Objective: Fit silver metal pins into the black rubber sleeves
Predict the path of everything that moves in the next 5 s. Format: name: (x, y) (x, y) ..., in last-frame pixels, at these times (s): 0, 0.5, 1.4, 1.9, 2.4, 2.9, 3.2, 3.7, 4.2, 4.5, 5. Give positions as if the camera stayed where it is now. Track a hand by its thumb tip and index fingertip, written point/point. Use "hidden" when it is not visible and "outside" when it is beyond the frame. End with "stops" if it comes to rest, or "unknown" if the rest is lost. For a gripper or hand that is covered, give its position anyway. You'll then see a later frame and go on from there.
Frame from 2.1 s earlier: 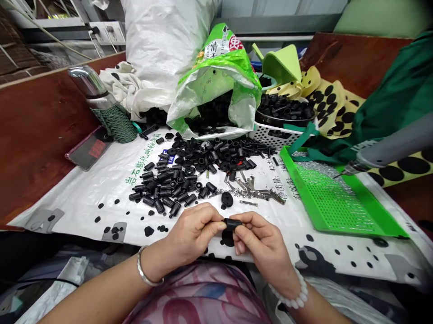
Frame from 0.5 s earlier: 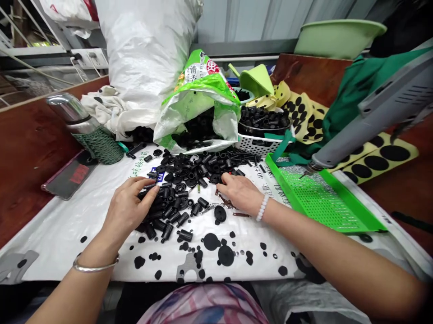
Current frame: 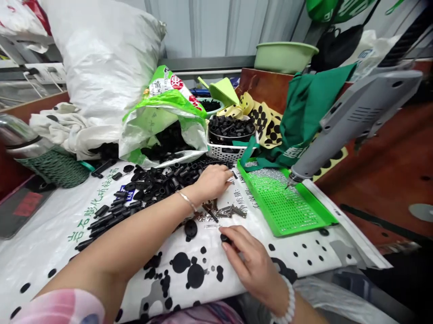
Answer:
black rubber sleeve: (225, 238) (238, 229) (198, 259) (196, 268) (197, 269) (191, 273) (188, 278) (187, 276) hidden hidden hidden
dark metal pin: hidden (235, 171) (185, 261) hidden hidden hidden hidden hidden hidden hidden hidden
left hand: (231, 182)/(231, 179) (229, 175)/(232, 174) (185, 263)/(188, 254) (181, 261)/(177, 281) (184, 261)/(174, 284) (182, 256)/(171, 283) (180, 252)/(171, 284) (178, 261)/(168, 287) (105, 225)/(107, 241) (86, 225)/(89, 243) (111, 231)/(107, 234)
right hand: (228, 246)/(217, 232) (242, 229)/(238, 221) (203, 262)/(201, 247) (203, 277)/(194, 259) (201, 278)/(192, 269) (200, 279)/(186, 264) (194, 287)/(182, 270) (187, 283)/(183, 284) (198, 217)/(197, 211) (197, 196)/(200, 198) (225, 234)/(224, 223)

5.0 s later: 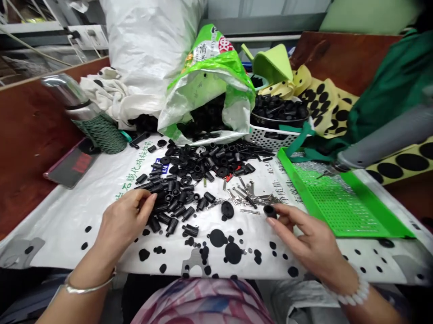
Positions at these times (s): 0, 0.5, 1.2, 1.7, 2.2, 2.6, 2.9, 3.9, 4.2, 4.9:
black rubber sleeve: (271, 212) (282, 227) (283, 230) (282, 230) (260, 228) (252, 234) (248, 234) (244, 240) (236, 241) (235, 239)
dark metal pin: hidden hidden hidden (259, 197) (246, 218) hidden hidden hidden hidden hidden
left hand: (155, 198)/(150, 199) (254, 204)/(254, 206) (254, 193)/(253, 191) (256, 198)/(258, 196) (246, 214)/(243, 208) (242, 223)/(235, 234) (236, 218)/(227, 237) (233, 222)/(225, 242) (233, 217)/(221, 240) (226, 222)/(217, 241)
right hand: (271, 222)/(270, 210) (281, 234)/(283, 223) (283, 239)/(285, 227) (283, 240)/(284, 226) (262, 238)/(259, 223) (258, 242)/(253, 227) (254, 243)/(249, 227) (246, 246)/(238, 234) (246, 251)/(234, 237) (236, 245)/(229, 233)

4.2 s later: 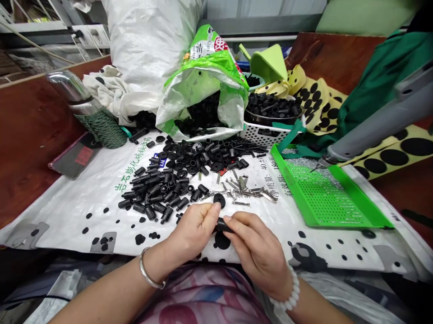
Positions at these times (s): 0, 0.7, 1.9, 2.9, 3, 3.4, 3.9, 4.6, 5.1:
black rubber sleeve: hidden hidden hidden hidden hidden hidden (202, 159) (210, 180) (217, 208)
dark metal pin: hidden hidden (257, 154) (257, 154) (257, 154) (254, 153) (246, 185) (248, 189) hidden
left hand: (221, 204)/(209, 225) (215, 209)/(207, 227) (177, 193)/(173, 196) (168, 236)/(175, 234) (167, 234)/(173, 234) (165, 235)/(172, 234) (206, 162)/(200, 158) (217, 179)/(220, 174) (220, 213)/(227, 204)
right hand: (232, 234)/(220, 220) (223, 230)/(218, 219) (242, 220)/(233, 217) (269, 160)/(268, 160) (273, 151)/(270, 151) (251, 157)/(253, 152) (247, 188)/(238, 182) (257, 194)/(254, 189) (232, 211)/(221, 210)

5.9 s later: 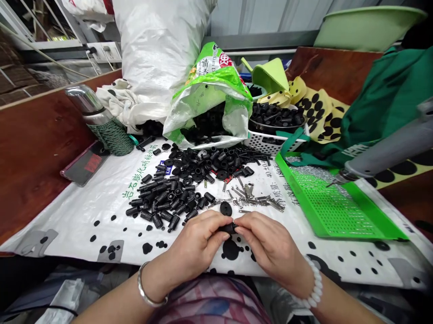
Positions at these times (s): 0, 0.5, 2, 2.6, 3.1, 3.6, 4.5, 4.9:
black rubber sleeve: (227, 229) (227, 231) (234, 224) (223, 231) (225, 235) (222, 235) (162, 219) (162, 228)
left hand: (227, 234)/(237, 223) (225, 236)/(236, 226) (223, 226)/(228, 223) (213, 219)/(209, 237) (214, 223)/(211, 239) (214, 221)/(211, 238) (163, 224)/(161, 212) (163, 232)/(163, 222)
right hand: (241, 228)/(233, 227) (240, 227)/(237, 236) (236, 231)/(228, 217) (231, 235)/(219, 220) (228, 241)/(217, 232) (223, 239)/(213, 235) (210, 176)/(213, 179) (221, 186)/(220, 184)

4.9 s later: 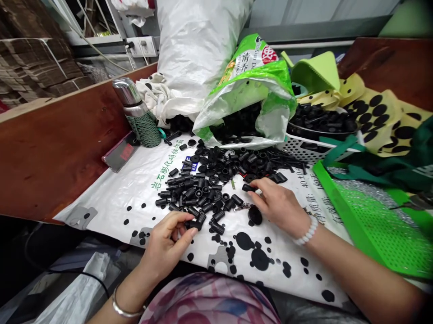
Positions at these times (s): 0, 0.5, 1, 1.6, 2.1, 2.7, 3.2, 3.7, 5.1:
black rubber sleeve: (249, 188) (296, 235) (305, 249) (312, 252) (309, 239) (294, 249) (294, 257) (280, 259) (275, 238)
dark metal pin: hidden hidden hidden (317, 164) (291, 222) hidden hidden hidden hidden
left hand: (192, 228)/(192, 218) (242, 222)/(244, 214) (250, 186)/(250, 182) (310, 167)/(308, 169) (288, 227)/(290, 220) (285, 242)/(273, 253) (284, 238)/(266, 259) (270, 246)/(260, 262) (264, 231)/(254, 247)
right hand: (252, 190)/(250, 187) (298, 245)/(294, 226) (308, 261)/(310, 241) (314, 264)/(316, 245) (312, 252)/(312, 233) (297, 259)/(296, 242) (299, 265)/(298, 249) (284, 263)/(271, 251) (277, 240)/(267, 231)

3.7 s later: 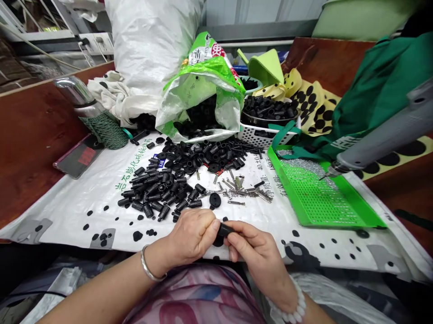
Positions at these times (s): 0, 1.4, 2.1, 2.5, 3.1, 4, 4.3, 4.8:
black rubber sleeve: (225, 231) (221, 215) (217, 217) (217, 217) (225, 211) (224, 216) (224, 218) (224, 220)
left hand: (216, 222)/(208, 237) (212, 210)/(203, 226) (208, 210)/(200, 225) (211, 212)/(202, 227) (216, 215)/(214, 212) (209, 217)/(212, 221) stops
right hand: (227, 234)/(219, 227) (222, 216)/(215, 210) (219, 218)/(212, 215) (222, 210)/(220, 229) (231, 214)/(224, 207) (225, 221)/(221, 213) (227, 225)/(222, 213) (230, 227)/(223, 214)

